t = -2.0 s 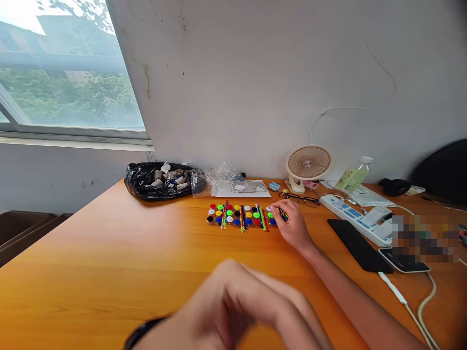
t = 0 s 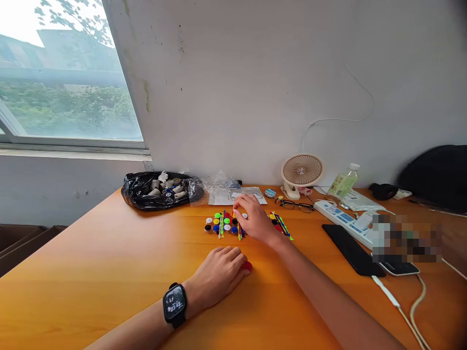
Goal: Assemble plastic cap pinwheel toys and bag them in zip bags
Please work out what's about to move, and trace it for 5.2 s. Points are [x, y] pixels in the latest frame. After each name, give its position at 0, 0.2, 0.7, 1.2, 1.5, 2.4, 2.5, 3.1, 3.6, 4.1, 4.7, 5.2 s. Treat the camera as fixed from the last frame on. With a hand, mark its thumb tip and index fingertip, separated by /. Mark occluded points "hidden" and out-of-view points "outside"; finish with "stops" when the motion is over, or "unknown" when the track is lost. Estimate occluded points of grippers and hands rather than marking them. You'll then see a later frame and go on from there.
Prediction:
red plastic arrow stick: hidden [251, 224] [247, 247] [248, 256] [250, 260] [250, 260] [249, 261] [245, 259] [244, 257] [245, 265] stops
left hand: [248, 271]/[244, 269] [250, 269]/[247, 262] [242, 256]/[238, 244] [239, 254]/[241, 256] [240, 265]/[249, 262] [241, 267]/[251, 263] [240, 267]/[250, 263] [240, 262]/[243, 264] [241, 268]/[242, 269] [229, 242]/[234, 239] [209, 224]/[211, 221] [211, 225]/[215, 221]
right hand: [236, 210]/[234, 213] [254, 225]/[255, 229] [256, 245]/[258, 251] [251, 250]/[252, 252] [251, 253]/[250, 250] [251, 260]/[250, 255] [251, 259]/[251, 255] [243, 256]/[244, 255] [244, 256]/[245, 257] [253, 243]/[253, 246] [259, 235]/[260, 243] [258, 238]/[258, 244]

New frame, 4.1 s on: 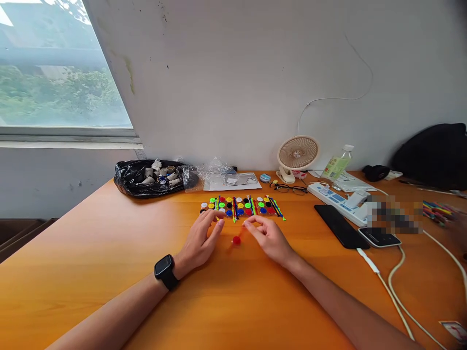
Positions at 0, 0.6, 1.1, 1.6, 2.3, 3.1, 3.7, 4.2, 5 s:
white plastic cap: [204, 205] [204, 205] [204, 207] hidden hidden hidden hidden hidden [210, 242]
left hand: [222, 222]/[227, 219] [203, 207]/[205, 205] [205, 209]/[210, 205] [208, 212]/[211, 207] [197, 214]/[189, 226] [222, 228]/[212, 242] [238, 258]/[244, 246] [236, 254]/[243, 242] [227, 231]/[233, 224]
right hand: [246, 222]/[246, 226] [252, 215]/[253, 223] [250, 218]/[251, 224] [249, 220]/[250, 226] [247, 223]/[247, 227] [247, 229]/[244, 231] [248, 223]/[247, 226] [247, 233]/[248, 235] [265, 206]/[270, 221]

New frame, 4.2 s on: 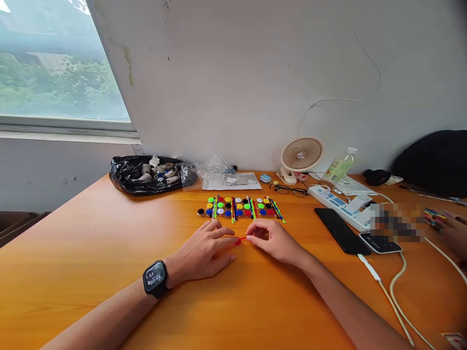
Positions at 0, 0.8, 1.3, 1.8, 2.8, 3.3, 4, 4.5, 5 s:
left hand: [234, 257]/[242, 244] [225, 233]/[232, 225] [212, 217]/[216, 213] [213, 219]/[216, 207] [218, 222]/[221, 215] [217, 221]/[222, 216] [217, 222]/[222, 213] [216, 221]/[222, 215] [214, 215]/[218, 209]
right hand: [247, 235]/[247, 237] [266, 208]/[270, 224] [248, 232]/[245, 235] [248, 242]/[241, 244] [244, 239]/[242, 243] [245, 238]/[242, 243] [244, 239]/[241, 243] [244, 239]/[241, 244] [240, 245]/[235, 245]

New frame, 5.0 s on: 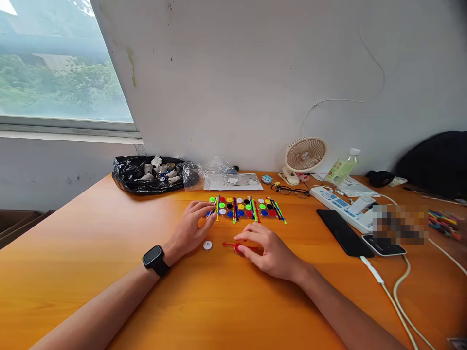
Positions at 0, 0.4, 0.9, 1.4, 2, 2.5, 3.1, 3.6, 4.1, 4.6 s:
red plastic cap: [239, 248] [266, 234] [272, 232] stops
red plastic arrow stick: [237, 246] [265, 233] [273, 232] stops
white plastic cap: [207, 245] [207, 245] [214, 244] [232, 240] [236, 239] stops
white plastic arrow stick: hidden [214, 208] [208, 209] [237, 232] [236, 236] [235, 238] [236, 235] [242, 238] [243, 239] [238, 239]
left hand: [216, 215]/[220, 210] [211, 215]/[215, 214] [211, 210]/[214, 207] [231, 234]/[234, 235] [235, 243]/[239, 233] [236, 242]/[241, 237] [234, 241]/[236, 237] [235, 243]/[240, 243] [235, 247]/[241, 247] [226, 234]/[236, 221]
right hand: [242, 246]/[237, 245] [265, 231]/[267, 235] [220, 280]/[210, 255] [244, 229]/[243, 228] [245, 233]/[246, 231] [243, 233]/[243, 232] [245, 232]/[247, 229] [246, 233]/[249, 232] [246, 234]/[248, 233] [253, 219]/[245, 228]

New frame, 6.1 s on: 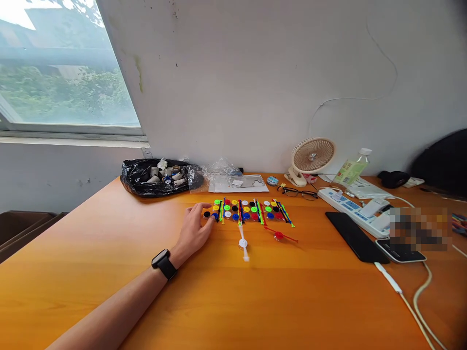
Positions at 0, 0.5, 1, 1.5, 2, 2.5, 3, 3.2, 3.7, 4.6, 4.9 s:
red plastic cap: [279, 235] [279, 235] [279, 235] [280, 231] hidden hidden hidden hidden hidden [305, 241] [305, 241]
red plastic arrow stick: [280, 235] [280, 235] [280, 235] [278, 231] hidden hidden hidden hidden hidden [305, 239] [305, 239]
white plastic arrow stick: [244, 243] [244, 243] [244, 243] [244, 243] [244, 243] [244, 243] [244, 243] [244, 243] [244, 243] [237, 237] [262, 232]
green plastic cap: [217, 202] [217, 202] [217, 202] [217, 202] [217, 202] [217, 202] [217, 202] [217, 205] [205, 199] hidden hidden
blue plastic cap: [215, 216] [215, 216] [215, 216] [217, 219] [210, 220] [203, 222] [207, 217] stops
left hand: [213, 216]/[213, 210] [216, 218]/[220, 206] [218, 219]/[220, 213] [222, 224]/[224, 215] [223, 224]/[225, 215] [209, 217]/[211, 220] [212, 209]/[216, 202] [217, 209]/[222, 205] [209, 200]/[211, 198] [219, 214]/[218, 220] [221, 213]/[222, 211]

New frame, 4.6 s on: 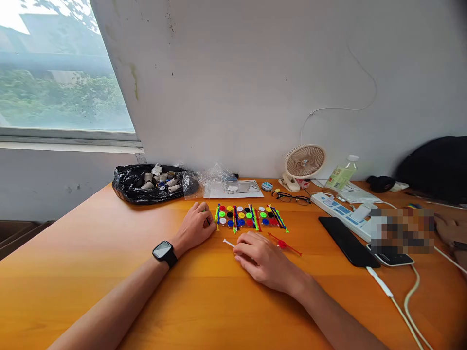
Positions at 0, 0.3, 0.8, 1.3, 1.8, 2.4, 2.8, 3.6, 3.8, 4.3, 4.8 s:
white plastic arrow stick: [231, 244] [256, 237] [262, 238] [271, 239] [285, 240] [285, 240] [285, 240] [285, 240] [285, 240] [285, 240] hidden
green plastic arrow stick: [217, 216] hidden hidden hidden [245, 246] [245, 252] [238, 247] [243, 250] [245, 250] [240, 252] [240, 252]
left hand: [214, 220]/[212, 226] [215, 219]/[216, 217] [213, 218]/[216, 220] [215, 214]/[216, 218] [240, 245]/[247, 250] [242, 254]/[257, 247] [244, 259]/[249, 243] [244, 260]/[241, 258] [242, 261]/[240, 260] [236, 249]/[241, 240] [191, 205]/[190, 204]
right hand: [241, 255]/[238, 259] [265, 246]/[264, 251] [287, 243]/[286, 245] [266, 224]/[264, 223] [254, 246]/[253, 253] [247, 250]/[250, 253] [250, 245]/[252, 246] [248, 249]/[250, 249] [249, 251]/[250, 250] [246, 237]/[245, 231] [253, 223]/[255, 229]

